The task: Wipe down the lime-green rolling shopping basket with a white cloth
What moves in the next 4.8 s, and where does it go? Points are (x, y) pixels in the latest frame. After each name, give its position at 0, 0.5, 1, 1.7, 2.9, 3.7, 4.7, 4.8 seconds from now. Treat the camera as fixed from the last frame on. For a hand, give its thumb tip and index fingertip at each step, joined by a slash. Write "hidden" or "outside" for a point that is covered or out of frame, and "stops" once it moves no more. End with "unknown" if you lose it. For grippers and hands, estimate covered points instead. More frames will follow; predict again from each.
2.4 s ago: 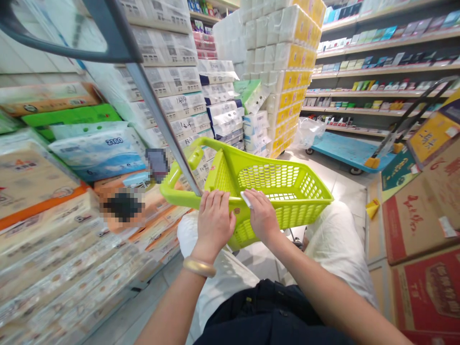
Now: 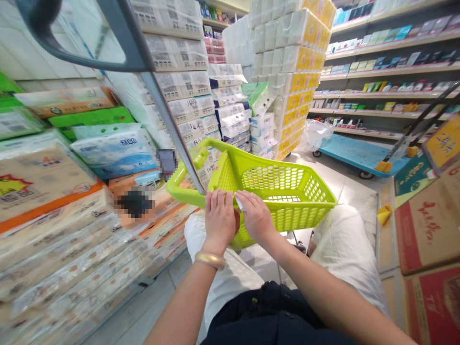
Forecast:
white cloth: (239, 201) (251, 201) (265, 202) (262, 202) (272, 202) (253, 201) (278, 201) (267, 201)
right hand: (246, 207)/(235, 195) (258, 207)/(246, 195) (273, 208)/(260, 196) (269, 208)/(257, 196) (278, 208)/(266, 196) (261, 208)/(249, 196) (282, 208)/(271, 195) (274, 208)/(263, 196)

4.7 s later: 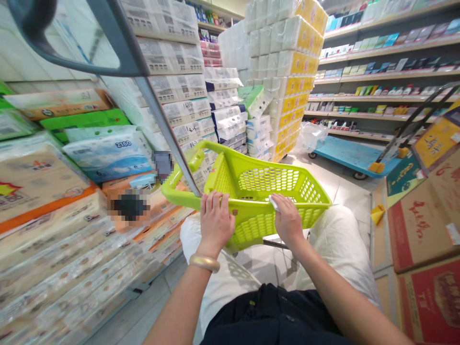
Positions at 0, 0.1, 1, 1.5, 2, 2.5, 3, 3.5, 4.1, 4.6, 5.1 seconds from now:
white cloth: (274, 202) (263, 202) (265, 201) (256, 202) (252, 202) (265, 199) (282, 199) (276, 200) (275, 199) (272, 201) (264, 201)
left hand: (228, 212)/(228, 196) (228, 212)/(229, 196) (226, 212)/(227, 196) (224, 211)/(226, 195) (225, 209)/(227, 193) (226, 205)/(226, 189) (249, 212)/(252, 192) (248, 213)/(251, 193) stops
right hand: (278, 209)/(267, 197) (270, 210)/(259, 197) (273, 209)/(260, 197) (266, 209)/(253, 197) (262, 210)/(248, 196) (272, 206)/(261, 195) (285, 207)/(275, 194) (280, 206)/(269, 195) (280, 207)/(269, 195) (278, 208)/(267, 196) (271, 208)/(260, 196)

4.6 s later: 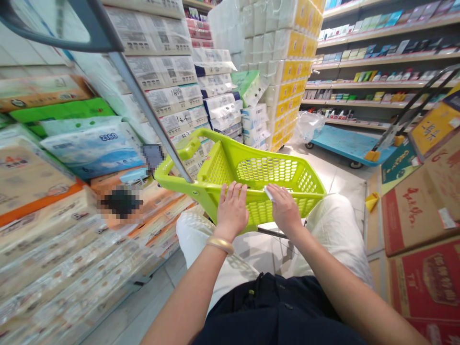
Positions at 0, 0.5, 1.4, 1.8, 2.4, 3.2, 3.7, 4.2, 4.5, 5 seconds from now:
lime-green rolling shopping basket: (247, 177) (245, 177) (247, 179) (248, 181) (248, 182) (239, 183) (238, 186) (234, 187) (234, 186) (243, 182)
white cloth: (269, 193) (261, 193) (283, 193) (266, 193) (265, 193) (254, 198) (248, 208) (242, 207) (245, 205) (267, 199)
left hand: (244, 207)/(246, 186) (242, 207)/(245, 186) (244, 208)/(247, 187) (244, 209)/(247, 187) (244, 209)/(247, 186) (226, 207)/(229, 187) (218, 209)/(223, 191) (219, 209)/(224, 190) (221, 207)/(225, 191) (231, 202)/(237, 189)
right hand: (275, 199)/(264, 188) (268, 199)/(257, 188) (284, 199)/(275, 187) (273, 199)/(262, 188) (271, 200)/(260, 188) (260, 205)/(248, 194) (258, 214)/(242, 202) (252, 212)/(237, 201) (254, 210)/(239, 199) (272, 205)/(260, 194)

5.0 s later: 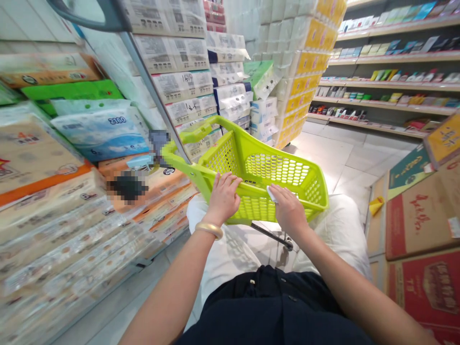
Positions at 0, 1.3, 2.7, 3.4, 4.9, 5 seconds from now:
lime-green rolling shopping basket: (249, 175) (266, 173) (265, 169) (274, 168) (280, 173) (280, 173)
white cloth: (272, 194) (269, 185) (310, 189) (311, 194) (280, 196) (284, 202)
left hand: (235, 194)/(242, 182) (259, 196)/(268, 180) (260, 191)/(267, 176) (257, 184)/(267, 172) (261, 196)/(273, 183) (260, 196)/(273, 183)
right hand: (277, 200)/(265, 188) (275, 191)/(264, 178) (317, 197)/(306, 185) (318, 202)/(306, 189) (290, 205)/(272, 193) (295, 209)/(277, 196)

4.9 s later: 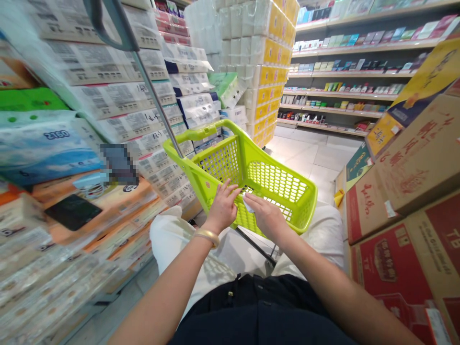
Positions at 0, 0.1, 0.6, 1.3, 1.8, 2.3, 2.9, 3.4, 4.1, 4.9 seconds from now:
white cloth: (249, 202) (253, 207) (247, 206) (251, 209) (251, 208) (252, 210) (265, 206) (265, 204) (254, 220) (258, 227)
left hand: (231, 204)/(242, 190) (231, 204)/(242, 190) (230, 205)/(241, 192) (230, 207)/(241, 193) (230, 206)/(241, 193) (231, 207)/(241, 192) (236, 202)/(248, 190) (232, 190)/(242, 181) (233, 188)/(232, 182) (232, 189)/(231, 183)
right hand: (258, 210)/(241, 200) (263, 213)/(245, 203) (257, 212)/(239, 202) (262, 216)/(244, 206) (262, 216)/(243, 205) (264, 217)/(245, 206) (277, 214)/(259, 202) (274, 213)/(258, 201) (263, 226)/(245, 213) (267, 233)/(248, 218)

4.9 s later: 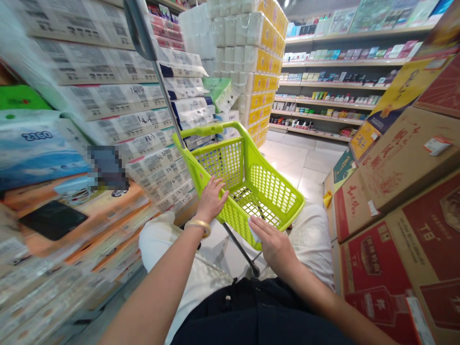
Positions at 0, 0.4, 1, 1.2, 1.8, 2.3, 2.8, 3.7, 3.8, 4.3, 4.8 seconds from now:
white cloth: (254, 229) (247, 221) (248, 224) (255, 229) (252, 228) (246, 224) (239, 217) (248, 227) (242, 221) (246, 229) (248, 231)
right hand: (263, 235)/(245, 221) (257, 228)/(239, 215) (260, 232)/(242, 218) (264, 235)/(245, 221) (260, 233)/(242, 219) (256, 229)/(238, 217) (249, 224)/(232, 213) (258, 233)/(238, 221) (252, 229)/(233, 217) (255, 235)/(237, 224) (257, 235)/(240, 226)

